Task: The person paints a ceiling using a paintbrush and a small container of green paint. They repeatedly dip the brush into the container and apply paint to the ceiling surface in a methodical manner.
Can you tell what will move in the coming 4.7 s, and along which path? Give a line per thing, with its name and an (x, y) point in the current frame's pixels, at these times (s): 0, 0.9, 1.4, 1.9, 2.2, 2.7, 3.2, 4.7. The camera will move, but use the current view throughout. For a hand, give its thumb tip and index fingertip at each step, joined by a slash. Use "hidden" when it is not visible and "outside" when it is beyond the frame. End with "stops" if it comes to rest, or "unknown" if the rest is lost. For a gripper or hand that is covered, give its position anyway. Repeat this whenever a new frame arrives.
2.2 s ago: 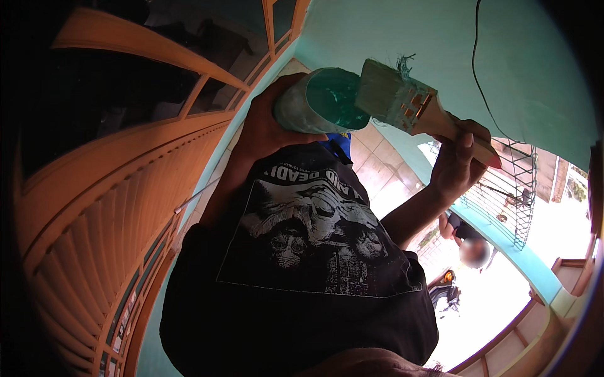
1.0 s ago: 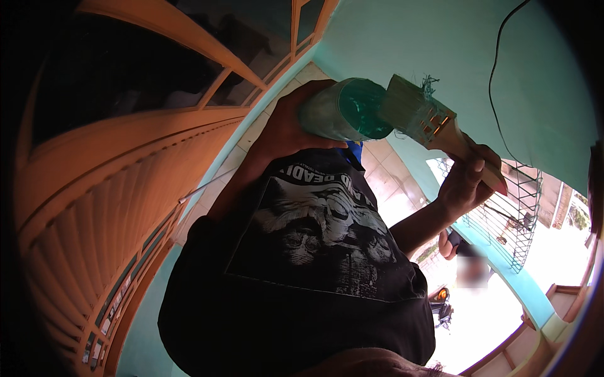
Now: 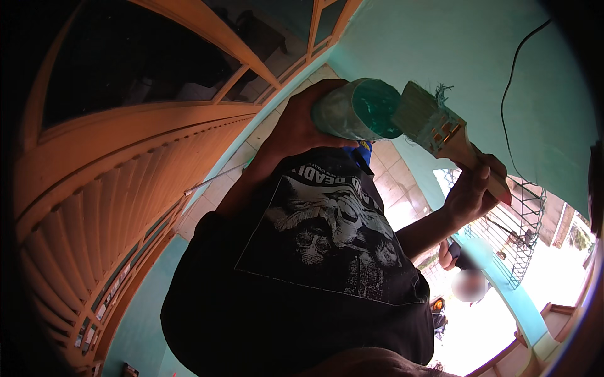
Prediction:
small green paint container: (357, 110) (352, 106) (353, 101) (366, 88) (376, 78) (366, 94) (325, 83) (333, 91)
wooden paintbrush with red tip: (449, 136) (445, 135) (443, 128) (456, 113) (474, 91) hidden hidden hidden
left hand: (353, 150)/(347, 85) (347, 145)/(341, 83) (351, 138)/(346, 78) (363, 126)/(359, 66) (373, 123)/(368, 58) (361, 135)/(356, 71) (331, 119)/(318, 68) (339, 123)/(326, 76)
right hand: (482, 170)/(483, 156) (477, 163)/(480, 151) (466, 144)/(464, 137) (485, 134)/(476, 121) (502, 123)/(489, 109) unknown

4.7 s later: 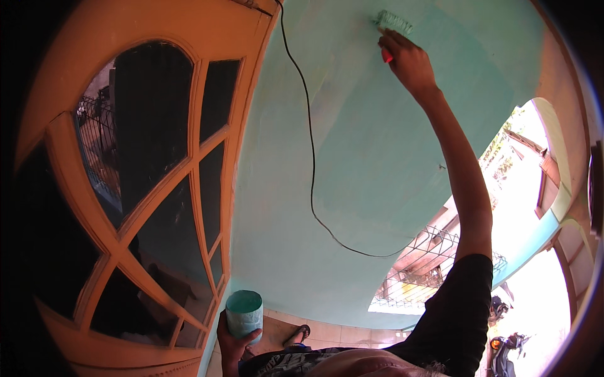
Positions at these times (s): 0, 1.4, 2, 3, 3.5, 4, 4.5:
wooden paintbrush with red tip: (390, 36) (349, 108) (341, 118) (351, 106) (346, 89) (315, 160) (325, 152)
left hand: (260, 332)/(235, 308) (256, 336)/(231, 314) stops
right hand: (389, 47)/(385, 44) (349, 125)/(342, 119) (338, 137)/(337, 133) (348, 122)/(343, 118) (348, 93)/(346, 85) (317, 169)/(312, 165) (325, 167)/(319, 164)

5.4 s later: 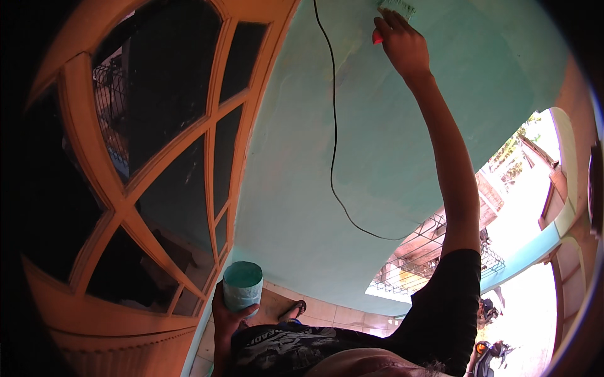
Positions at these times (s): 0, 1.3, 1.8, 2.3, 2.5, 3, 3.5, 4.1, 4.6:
wooden paintbrush with red tip: (389, 18) (358, 78) (317, 122) (313, 148) (301, 164) (319, 152) (323, 126) (333, 113) (303, 174)
left hand: (257, 308)/(233, 280) (250, 310)/(224, 284) (255, 311)/(228, 284) (250, 309)/(224, 282) (251, 309)/(225, 282) (253, 309)/(228, 282) (254, 309)/(228, 282) (250, 312)/(222, 285) (252, 312)/(224, 286)
right hand: (384, 31)/(380, 24) (358, 89)/(354, 83) (316, 131)/(315, 131) (318, 153)/(316, 155) (302, 165)/(300, 167) (319, 152)/(324, 151) (315, 140)/(315, 136) (332, 112)/(334, 110) (297, 186)/(297, 184)

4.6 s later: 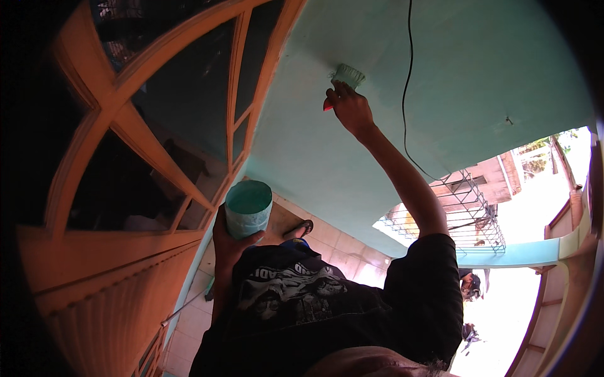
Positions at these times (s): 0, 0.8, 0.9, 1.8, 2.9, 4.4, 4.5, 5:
wooden paintbrush with red tip: (343, 86) (341, 90) (340, 86) (339, 53) (355, 80) (341, 57) (326, 83) (364, 17)
right hand: (333, 97)/(334, 95) (330, 100)/(332, 94) (334, 98)/(331, 92) (337, 56)/(336, 51) (343, 96)/(341, 91) (331, 74)/(331, 73) (318, 94)/(319, 93) (366, 18)/(364, 8)

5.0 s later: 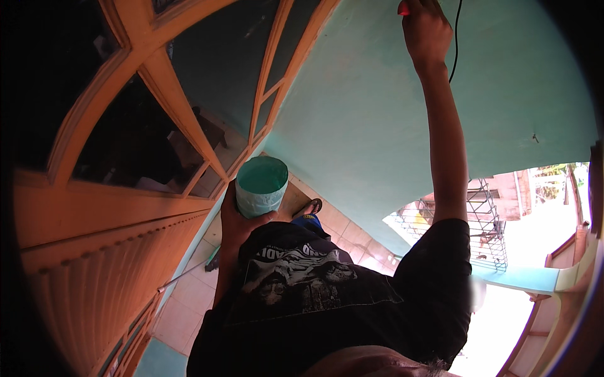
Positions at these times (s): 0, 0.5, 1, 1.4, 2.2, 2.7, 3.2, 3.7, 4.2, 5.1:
small green paint container: (261, 187) (256, 184) (261, 183) (259, 182) (259, 176) (263, 176) (272, 176) (270, 174) (294, 173) (283, 184)
wooden paintbrush with red tip: (403, 8) (354, 69) (404, 74) (399, 73) (405, 93) (385, 120) (433, 101) (375, 147) (361, 156) (553, 60)
left hand: (274, 214)/(249, 177) (271, 213)/(245, 176) (272, 210)/(251, 175) (272, 210)/(249, 170) (271, 205)/(250, 163) (273, 205)/(252, 161) (281, 205)/(264, 160) (278, 202)/(260, 160) (299, 198)/(288, 160) (292, 211)/(274, 170)
right hand: (406, 8)/outside (358, 76)/(353, 71) (390, 88)/(385, 78) (396, 86)/(392, 75) (401, 106)/(397, 95) (375, 134)/(374, 128) (412, 113)/(413, 111) (373, 153)/(376, 146) (373, 173)/(368, 167) unknown

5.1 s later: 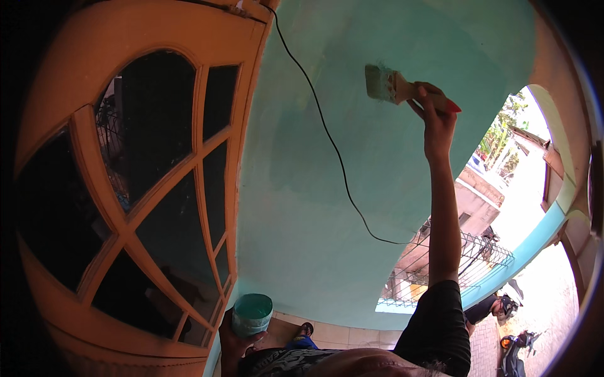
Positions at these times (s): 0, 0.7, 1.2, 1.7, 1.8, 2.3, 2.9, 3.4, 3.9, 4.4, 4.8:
small green paint container: (252, 316) (262, 301) (254, 306) (245, 312) (244, 313) (243, 315) (249, 311) (246, 309) (258, 310) (254, 312) (245, 313)
wooden paintbrush with red tip: (404, 90) (394, 39) (383, 6) (356, 46) (372, 28) (374, 80) (435, 11) (416, 58) (415, 69) (433, 16) (409, 25)
left hand: (267, 334)/(242, 306) (276, 320)/(249, 295) (271, 322)/(242, 298) (262, 331)/(234, 305) (261, 331)/(233, 306) (261, 334)/(232, 308) (266, 329)/(239, 304) (260, 327)/(235, 301) (271, 329)/(246, 301) (267, 331)/(240, 302) (261, 332)/(233, 306)
right hand: (424, 90)/(418, 84) outside (384, 14)/(380, 7) (364, 54)/(358, 49) (381, 35)/(376, 29) (382, 89)/(375, 83) (426, 5)/outside (421, 65)/(417, 55) (415, 86)/(410, 80) outside (407, 37)/(402, 31)

